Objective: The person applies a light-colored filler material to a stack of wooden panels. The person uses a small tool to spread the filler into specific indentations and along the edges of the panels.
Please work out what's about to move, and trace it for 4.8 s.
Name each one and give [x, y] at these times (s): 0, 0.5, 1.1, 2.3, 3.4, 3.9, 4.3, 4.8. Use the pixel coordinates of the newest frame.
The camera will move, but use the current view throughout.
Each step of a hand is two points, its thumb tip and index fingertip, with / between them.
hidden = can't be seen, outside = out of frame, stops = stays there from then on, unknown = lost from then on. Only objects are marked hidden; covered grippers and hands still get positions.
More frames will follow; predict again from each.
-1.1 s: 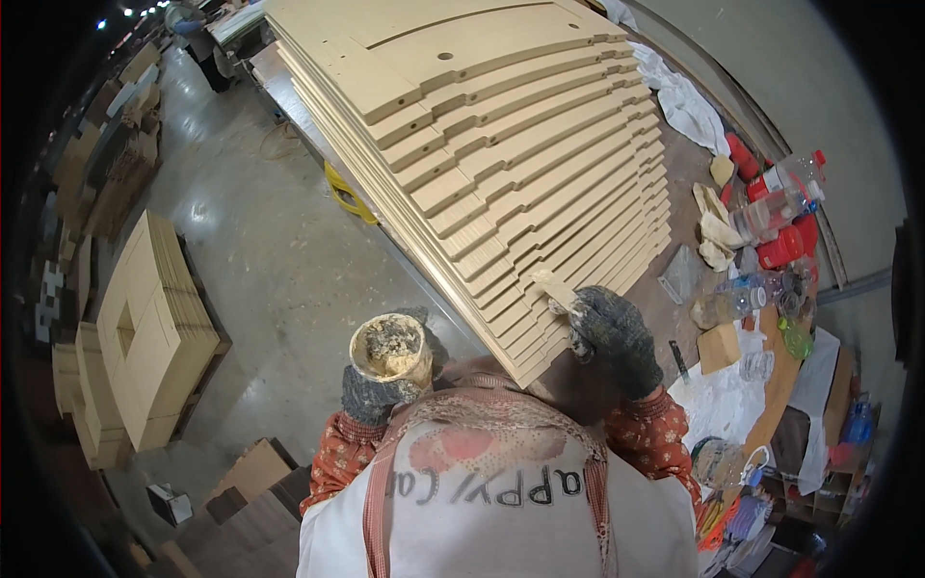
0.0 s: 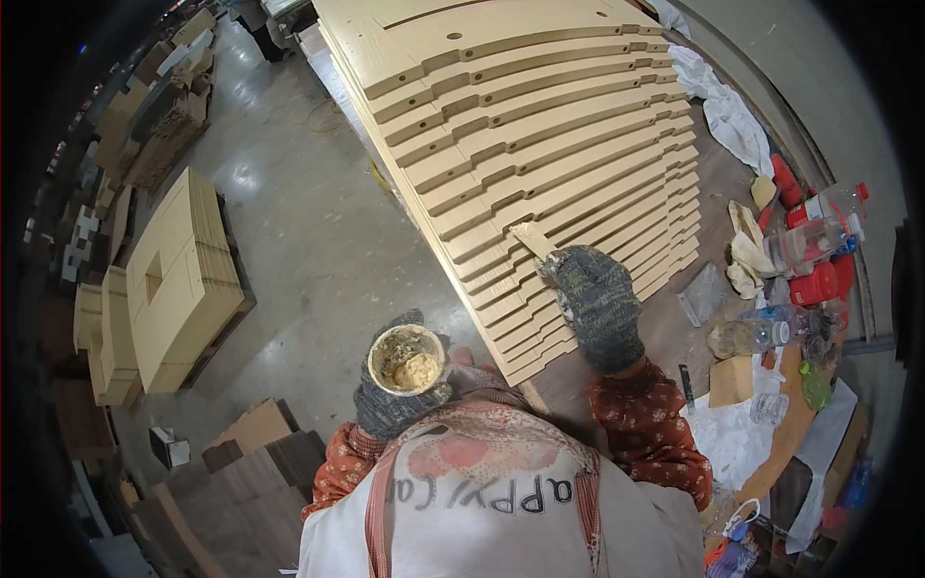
small tub of beige filler: [406, 361] [398, 364] [395, 364] [389, 366] [383, 365] [391, 360] [394, 362] [399, 363]
small flat putty scraper: [536, 243] [521, 242] [515, 237] [512, 232] [530, 250] [583, 250] [587, 267] [562, 293]
left hand: [448, 394]/[410, 317] [441, 393]/[398, 325] [436, 390]/[396, 330] [432, 390]/[384, 331] [422, 383]/[386, 335] [433, 385]/[395, 328] [437, 388]/[393, 323] [442, 391]/[400, 325]
right hand: [549, 285]/[547, 261] [539, 272]/[534, 254] [525, 267]/[530, 233] [525, 258]/[527, 236] [534, 280]/[542, 260] [588, 275]/[604, 242] [593, 290]/[608, 262] [570, 318]/[579, 293]

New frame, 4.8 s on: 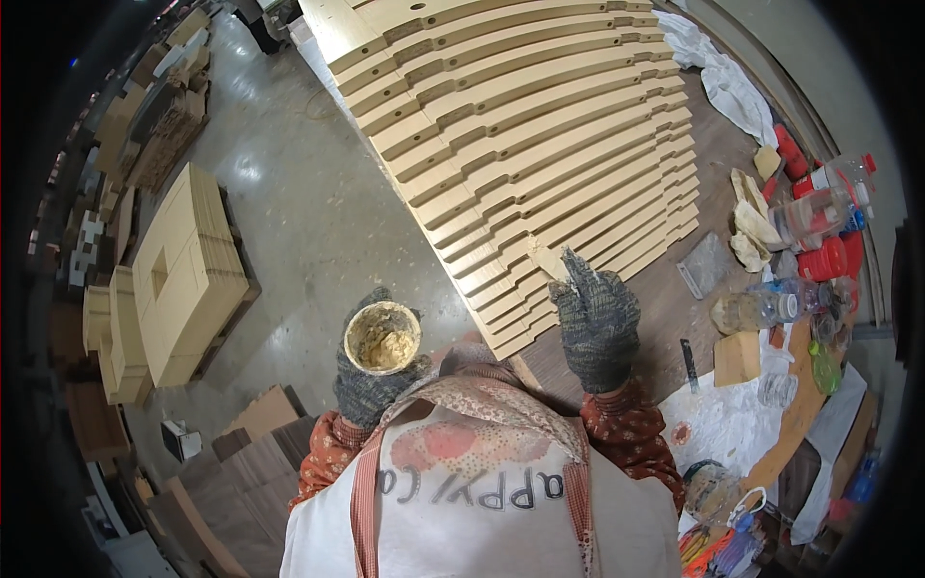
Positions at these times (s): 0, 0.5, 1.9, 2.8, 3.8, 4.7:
small flat putty scraper: [548, 260] [537, 278] [530, 288] [564, 250] [574, 279] [510, 288]
right hand: [558, 286]/[566, 259] [540, 303]/[545, 272] [539, 310]/[543, 279] [572, 275]/[578, 249] [579, 302]/[589, 273] [527, 314]/[528, 283]

